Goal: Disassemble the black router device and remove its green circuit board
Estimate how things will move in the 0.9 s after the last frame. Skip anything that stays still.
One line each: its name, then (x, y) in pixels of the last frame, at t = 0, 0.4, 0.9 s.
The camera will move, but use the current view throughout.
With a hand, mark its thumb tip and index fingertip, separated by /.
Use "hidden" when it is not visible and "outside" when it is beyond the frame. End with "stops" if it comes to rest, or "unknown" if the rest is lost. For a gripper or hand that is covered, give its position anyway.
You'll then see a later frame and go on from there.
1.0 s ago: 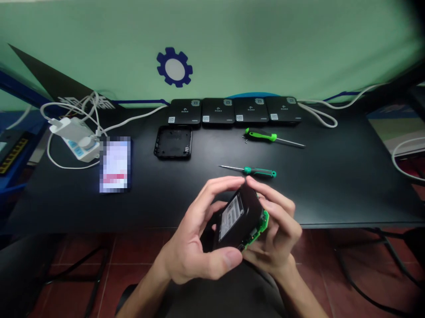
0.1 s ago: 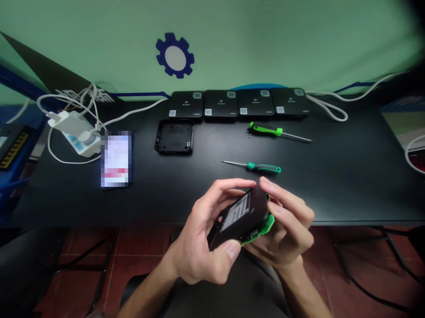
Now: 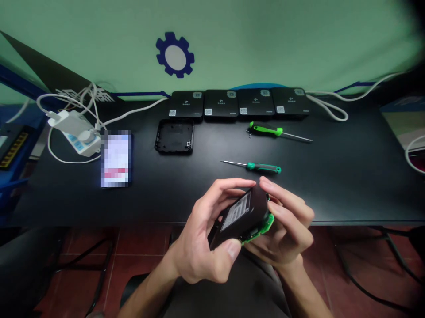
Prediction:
black router casing with label: (240, 216) (243, 206) (242, 199)
green circuit board: (260, 229) (261, 212) (258, 200)
left hand: (245, 253)/(254, 187) (254, 235)/(255, 184) (258, 221)/(255, 179)
right hand: (235, 215)/(269, 206) (231, 220)/(269, 190) (227, 218)/(266, 182)

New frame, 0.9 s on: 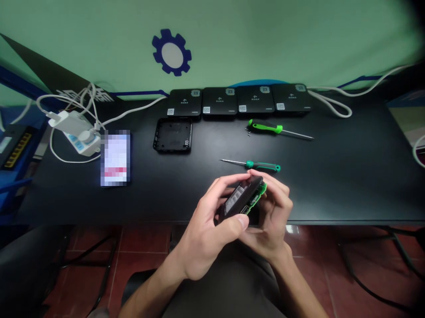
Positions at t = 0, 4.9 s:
black router casing with label: (238, 198) (231, 214)
green circuit board: (254, 199) (245, 228)
left hand: (253, 220)/(251, 178) (232, 280)/(257, 184)
right hand: (225, 217)/(262, 181) (243, 206)/(257, 203)

